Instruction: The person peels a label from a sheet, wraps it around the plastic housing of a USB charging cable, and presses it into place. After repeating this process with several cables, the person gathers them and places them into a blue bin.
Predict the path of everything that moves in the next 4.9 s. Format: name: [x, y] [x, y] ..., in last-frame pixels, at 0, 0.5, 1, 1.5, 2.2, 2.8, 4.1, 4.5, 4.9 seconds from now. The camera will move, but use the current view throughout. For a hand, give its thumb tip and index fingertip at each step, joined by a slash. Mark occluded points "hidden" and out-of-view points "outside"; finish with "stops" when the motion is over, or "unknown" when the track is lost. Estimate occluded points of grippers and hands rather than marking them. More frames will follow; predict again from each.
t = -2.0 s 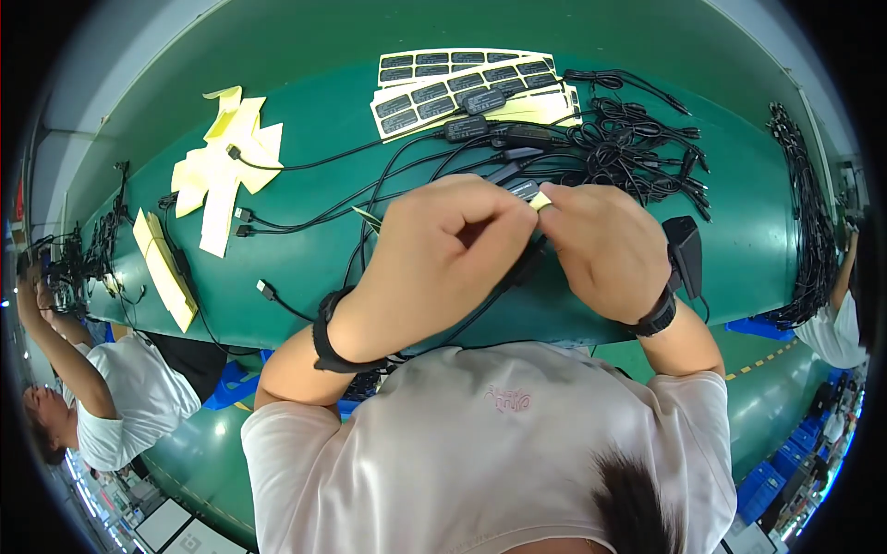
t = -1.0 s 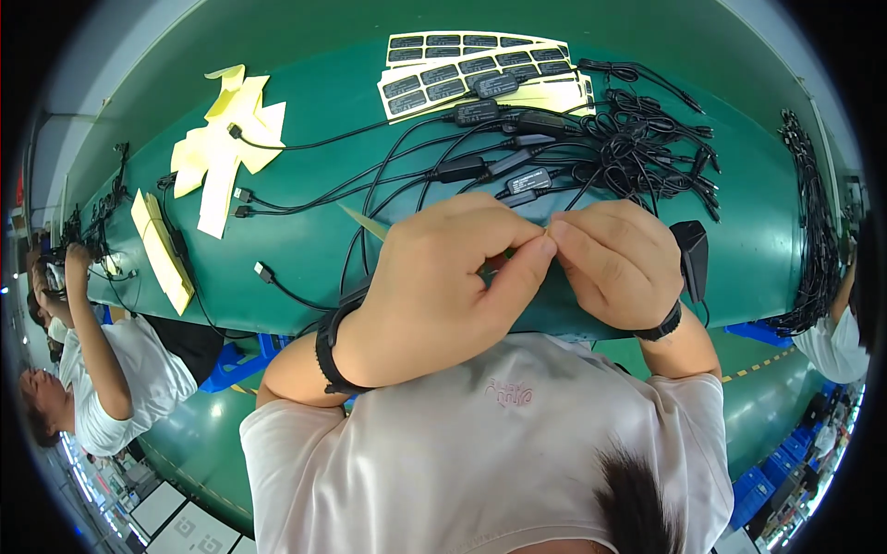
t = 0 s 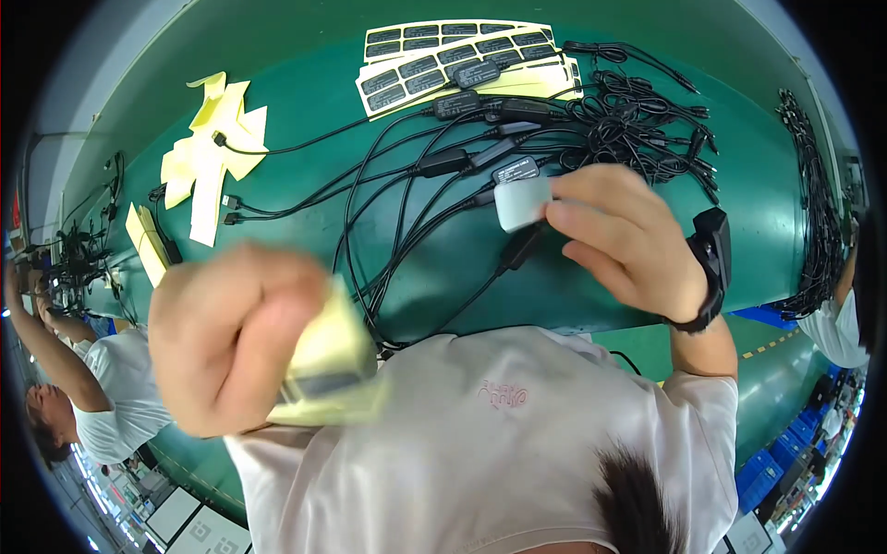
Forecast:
yellow strip of black labels: [330, 367] [485, 335] [460, 302] [460, 307] [478, 319] [488, 328] [490, 314] [460, 317] [464, 310]
black adhesive label: [523, 202] [594, 98] [586, 231] [624, 176] [572, 180] [470, 130] [531, 260] [578, 238] [550, 243]
black USB charging cable: [520, 247] [532, 247] [528, 224] [528, 227] [525, 239] [529, 259] [524, 251] [522, 238] [523, 237]
left hand: [296, 241]/[295, 258] [505, 278]/[501, 242] [497, 239]/[495, 255] [493, 248]/[500, 234] [501, 273]/[496, 242] [507, 285]/[504, 262] [508, 279]/[494, 257] [490, 266]/[488, 251] [481, 250]/[497, 223]
right hand: [574, 270]/[557, 260] [560, 242]/[563, 144] [607, 222]/[610, 195] [626, 195]/[630, 162] [572, 249]/[592, 184] [546, 185]/[520, 137] [544, 212]/[537, 212] [591, 214]/[595, 195] [564, 229]/[568, 218]

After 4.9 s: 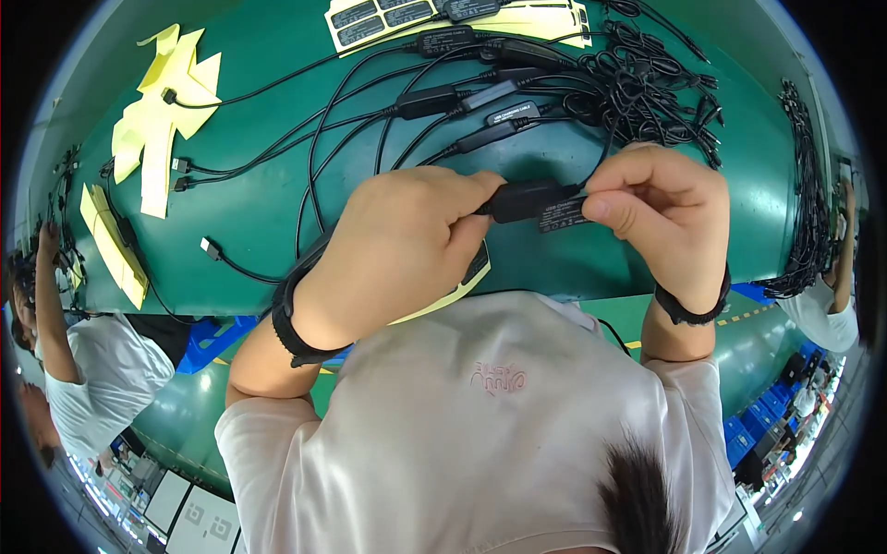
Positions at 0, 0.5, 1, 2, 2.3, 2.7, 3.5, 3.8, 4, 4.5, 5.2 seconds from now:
yellow strip of black labels: [455, 289] [461, 304] [459, 307] [459, 307] [458, 299] [452, 291] [443, 283] [453, 258] [455, 254] [455, 252] [444, 260]
black adhesive label: [564, 213] [531, 205] [530, 207] [526, 205] [516, 201] [525, 196] [530, 187] [536, 159] [537, 157] [537, 155] [521, 156]
black USB charging cable: [525, 201] [526, 202] [526, 204] [523, 204] [517, 199] [524, 196] [528, 186] [535, 156] [537, 154] [536, 150] [520, 155]
left hand: [476, 216]/[495, 183] [480, 228]/[494, 195] [481, 230]/[493, 199] [485, 233]/[492, 205] [481, 227]/[489, 199] [477, 226]/[488, 193] [490, 218]/[497, 193] [489, 194]/[498, 159] [491, 192]/[500, 155] [498, 188]/[499, 151] [482, 197]/[480, 163]
right hand: [582, 198]/[587, 186] [553, 189]/[556, 183] [548, 191]/[553, 185] [543, 188]/[548, 182] [546, 185]/[555, 166] [528, 186]/[578, 151] [576, 140]/[573, 152] [587, 125]/[577, 135] [593, 127]/[576, 131] [590, 125]/[574, 127] [572, 173]/[571, 118]

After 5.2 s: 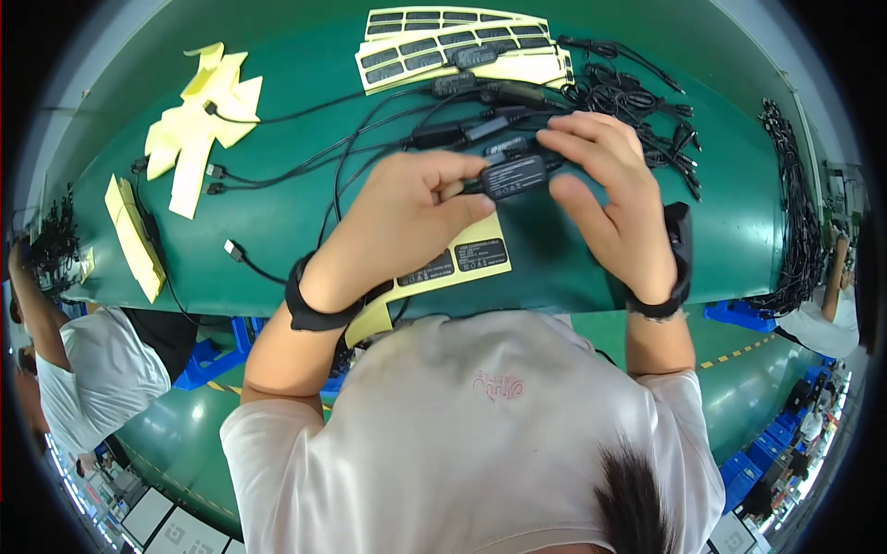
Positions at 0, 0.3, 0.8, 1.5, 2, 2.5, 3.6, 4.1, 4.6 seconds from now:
yellow strip of black labels: [449, 263] [395, 221] [259, 190] [348, 256] [278, 273] [291, 354] outside outside hidden
black adhesive label: [514, 176] [447, 132] hidden hidden hidden hidden hidden hidden hidden
black USB charging cable: [514, 176] [447, 133] [442, 109] hidden hidden hidden hidden hidden hidden
small bundle of black USB cables: [495, 122] [495, 122] [493, 129] [477, 155] [486, 192] [525, 173] outside stops
left hand: [483, 208]/[482, 183] [411, 154]/[408, 122] [311, 120]/[315, 110] [393, 230]/[366, 151] [411, 274]/[378, 211] [347, 265]/[342, 244] outside unknown
right hand: [555, 185]/[552, 141] [582, 151]/[567, 62] [588, 58]/[582, 35] [581, 176]/[540, 106] [588, 193]/[548, 139] [697, 171]/[645, 92] outside unknown

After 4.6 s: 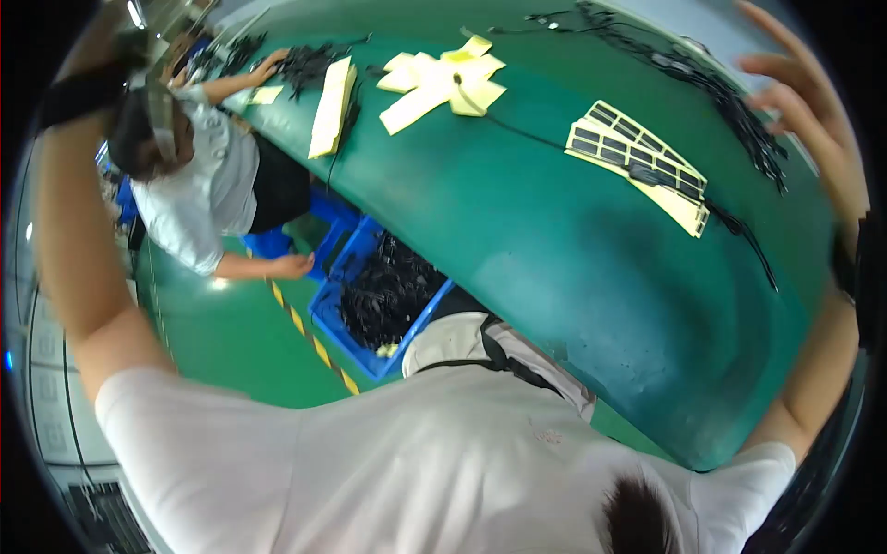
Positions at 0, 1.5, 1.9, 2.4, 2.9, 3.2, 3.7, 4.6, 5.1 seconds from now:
left hand: outside [607, 135]/[613, 119] [776, 306]/[723, 390] unknown
right hand: [763, 89]/[741, 29] [721, 240]/[721, 243] [791, 392]/[787, 391] [800, 451]/[816, 459] [803, 436]/[817, 454] [805, 436]/[804, 457] [808, 438]/[818, 451] [806, 441]/[811, 446] [810, 437]/[811, 444]

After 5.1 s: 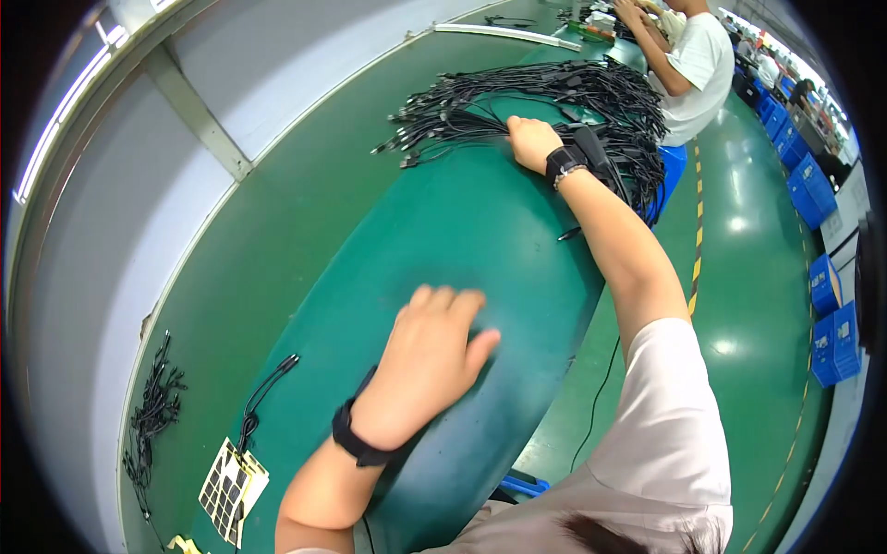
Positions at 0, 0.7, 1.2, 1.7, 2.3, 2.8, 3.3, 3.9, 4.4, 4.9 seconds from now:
large bundle of black USB cables: [554, 138] [568, 134] [558, 145] [522, 231] [559, 269] [596, 278] [596, 286] [526, 283] stops
black USB charging cable: hidden [516, 119] [516, 119] [516, 119] [516, 119] [516, 119] [516, 119] [463, 151] outside outside
left hand: [485, 334]/[480, 304] [507, 150]/[514, 138] [485, 141]/[502, 112] [449, 222]/[468, 206] [439, 288]/[448, 272] [448, 293]/[487, 255] [483, 339]/[508, 281] [517, 492]/[517, 447] [385, 363]/[411, 316] unknown
right hand: [507, 135]/[516, 129] [585, 101]/[586, 97] [560, 136]/[564, 142] [511, 228]/[512, 222] [509, 315]/[524, 297] [755, 268]/[753, 221] [659, 239]/[646, 179] [512, 153]/[507, 133] outside [609, 433]/[582, 411]

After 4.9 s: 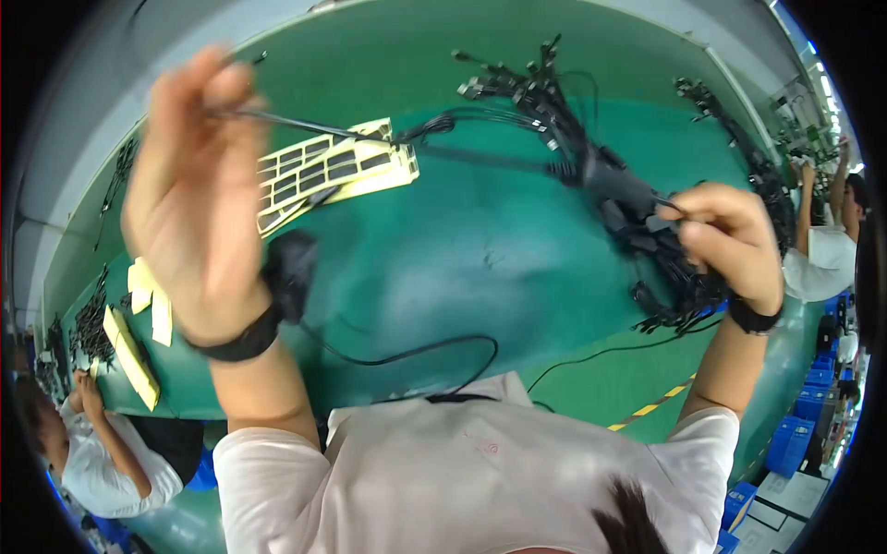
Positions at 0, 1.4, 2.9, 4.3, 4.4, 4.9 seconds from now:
black USB charging cable: [617, 184] [342, 233] stops
right hand: [687, 234]/[676, 220] [497, 180]/[487, 141] [471, 166]/[474, 159] [414, 205]/[419, 193] [375, 233]/[372, 217] [329, 331]/[321, 314]

